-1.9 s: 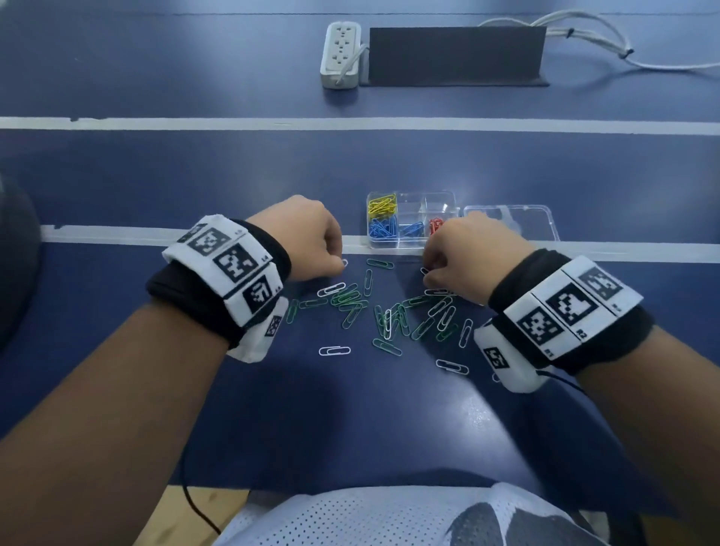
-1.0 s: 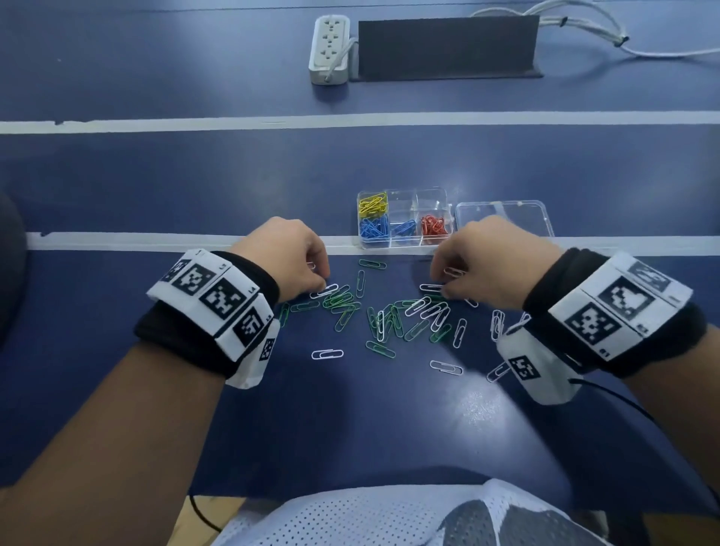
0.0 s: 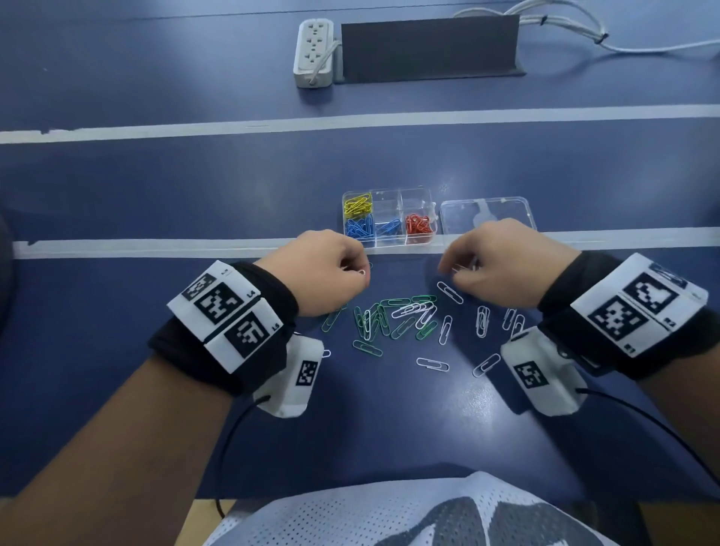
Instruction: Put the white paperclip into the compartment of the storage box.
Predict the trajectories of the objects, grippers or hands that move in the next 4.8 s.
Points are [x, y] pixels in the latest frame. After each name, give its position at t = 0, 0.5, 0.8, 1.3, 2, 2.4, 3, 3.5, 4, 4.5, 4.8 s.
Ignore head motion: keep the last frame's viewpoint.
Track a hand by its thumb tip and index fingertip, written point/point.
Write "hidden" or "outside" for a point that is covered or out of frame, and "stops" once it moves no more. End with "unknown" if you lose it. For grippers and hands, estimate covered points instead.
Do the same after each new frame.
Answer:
white paperclip: [450, 293] [438, 284] hidden hidden hidden hidden hidden hidden hidden hidden hidden
left hand: [359, 269]/[365, 282] [368, 314]/[361, 303] [362, 292]/[367, 301] [364, 281]/[355, 287] [371, 277]/[363, 285] [381, 262]/[374, 285] [370, 198]/[398, 206] [375, 173]/[385, 162] [387, 166]/[372, 118] [369, 164]/[365, 125] [404, 224]/[401, 227]
right hand: [455, 268]/[434, 271] [434, 288]/[416, 285] [420, 284]/[396, 289] [407, 295]/[404, 301] [415, 289]/[405, 290] [423, 279]/[398, 289] [407, 215]/[397, 209] [390, 183]/[381, 158] [398, 176]/[389, 168] [395, 174]/[373, 155] [437, 214]/[417, 223]

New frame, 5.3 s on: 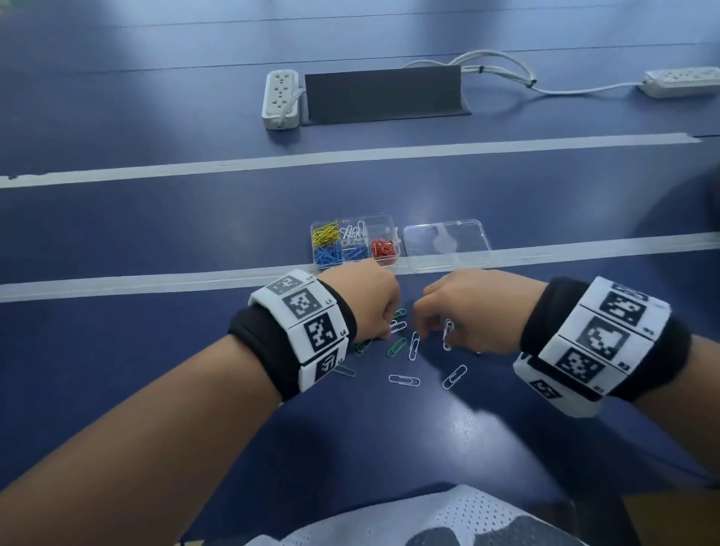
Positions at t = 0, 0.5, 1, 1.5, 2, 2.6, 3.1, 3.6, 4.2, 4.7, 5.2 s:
white paperclip: [473, 330] [473, 330] [473, 330] [473, 330] [473, 330] [486, 316] [497, 305] hidden hidden hidden hidden
left hand: [395, 328]/[391, 325] [398, 302]/[410, 302] [403, 317]/[394, 313] [419, 318]/[422, 311] [425, 303]/[414, 305] [436, 317]/[422, 315] [450, 298]/[455, 313] [464, 318]/[450, 313] [431, 312]/[443, 300] [400, 259]/[408, 261] [344, 214]/[349, 187]
right hand: [442, 330]/[415, 333] [448, 295]/[421, 312] [444, 315]/[425, 325] [439, 321]/[428, 324] [455, 302]/[434, 304] [471, 339]/[459, 325] [495, 307]/[470, 310] [488, 333]/[492, 339] [488, 299]/[465, 304] [420, 223]/[398, 235] [357, 211]/[343, 195]

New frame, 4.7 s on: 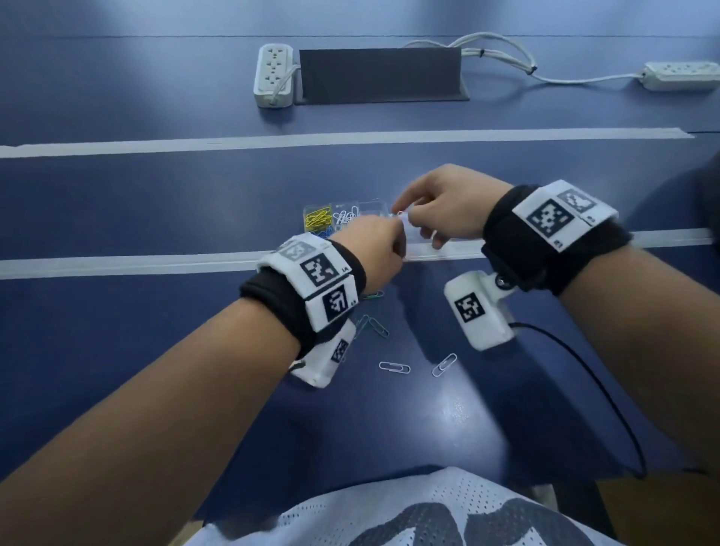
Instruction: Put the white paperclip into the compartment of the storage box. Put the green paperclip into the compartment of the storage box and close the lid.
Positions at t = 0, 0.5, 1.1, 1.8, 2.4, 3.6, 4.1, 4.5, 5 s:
white paperclip: hidden [281, 364] [281, 364] [281, 364] [281, 364] [281, 364] [281, 364] [281, 364] [295, 359]
white paperclip: [444, 365] [444, 365] [444, 365] [444, 365] [444, 365] [444, 365] [444, 365] [444, 365] [428, 353]
left hand: [394, 247]/[402, 249] [338, 199]/[344, 171] [344, 180]/[343, 151] [316, 197]/[344, 168] [324, 197]/[349, 192] [295, 210]/[314, 201] [300, 296]/[294, 296] [289, 352]/[278, 348] [287, 356]/[281, 364]
right hand: [415, 211]/[393, 222] [352, 196]/[337, 179] [340, 178]/[332, 168] [365, 197]/[334, 198] [370, 206]/[346, 216] [347, 227]/[352, 234] [349, 195]/[346, 205] [388, 315]/[374, 312] [436, 347]/[415, 355]

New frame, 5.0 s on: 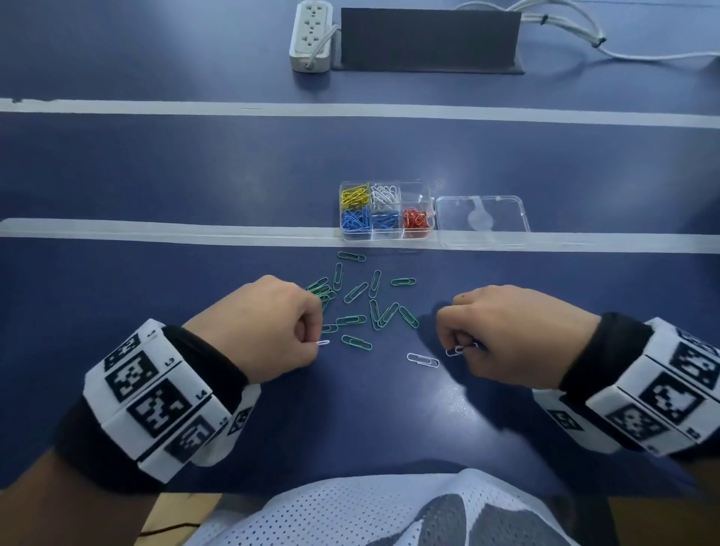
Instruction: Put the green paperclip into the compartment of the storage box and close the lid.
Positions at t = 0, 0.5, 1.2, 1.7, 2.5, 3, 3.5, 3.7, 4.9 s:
white paperclip: [423, 360] [423, 359] [405, 291] hidden hidden hidden hidden hidden hidden
left hand: [312, 340]/[307, 348] [382, 177]/[389, 179] [309, 214]/[314, 214] [283, 278]/[273, 272] [270, 285]/[293, 281] [289, 299]/[294, 286] [280, 296]/[299, 294] [286, 298]/[299, 292] [404, 176]/[419, 132]
right hand: [470, 344]/[446, 350] [438, 347]/[398, 351] [420, 292]/[396, 291] [386, 179]/[366, 179] [373, 285]/[352, 289] [316, 283]/[302, 291] [328, 274]/[301, 281] [329, 264]/[302, 277] [423, 178]/[407, 137]

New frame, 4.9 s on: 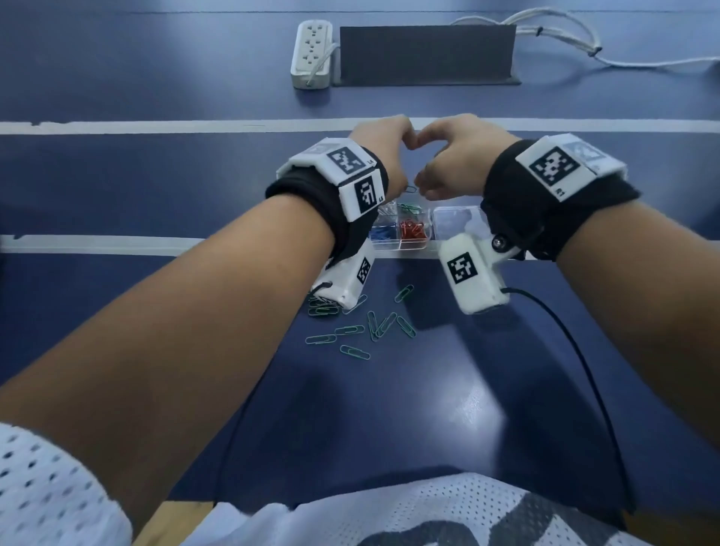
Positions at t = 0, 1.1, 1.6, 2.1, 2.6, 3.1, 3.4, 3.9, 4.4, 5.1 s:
left hand: [400, 188]/[414, 145] [389, 166]/[407, 146] [336, 278]/[341, 272] [323, 293]/[330, 293] [307, 279]/[317, 273] [322, 315]/[320, 283] [315, 305]/[326, 301] [319, 296]/[336, 294] [377, 196]/[396, 191] [407, 196]/[408, 185]
right hand: [418, 191]/[403, 150] [427, 174]/[419, 139] [400, 284]/[377, 287] [366, 265]/[347, 269] [354, 268]/[334, 267] [343, 307]/[321, 292] [345, 287]/[329, 291] [370, 266]/[352, 273] [410, 195]/[405, 187] [423, 227]/[405, 231]

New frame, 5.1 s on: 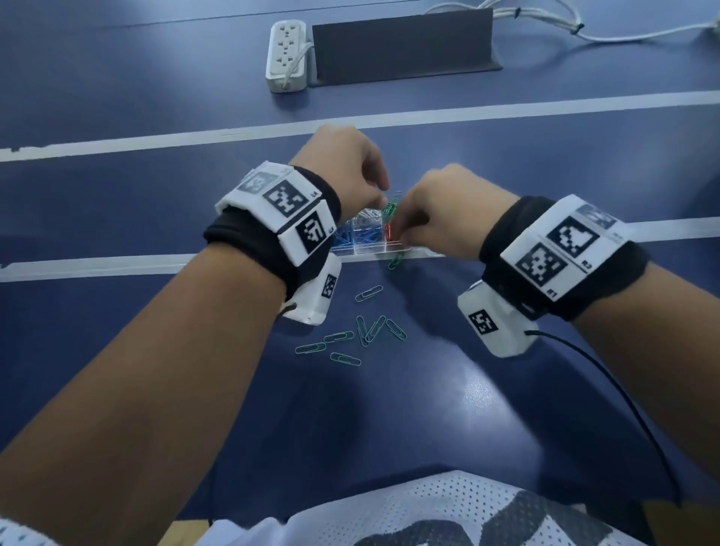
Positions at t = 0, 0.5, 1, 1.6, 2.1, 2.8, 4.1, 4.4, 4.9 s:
left hand: [387, 196]/[388, 185] [317, 297]/[309, 288] [311, 310]/[314, 316] [307, 304]/[327, 322] [324, 342]/[334, 323] [347, 313]/[368, 307] [362, 180]/[385, 182] [390, 185]/[410, 183] [386, 182]/[402, 179]
right hand: [405, 227]/[388, 232] [409, 253]/[399, 259] [369, 289]/[356, 295] [377, 302]/[361, 304] [372, 335]/[363, 330] [389, 336]/[380, 327] [405, 166]/[376, 154] [426, 155]/[400, 125] [426, 197]/[401, 198]

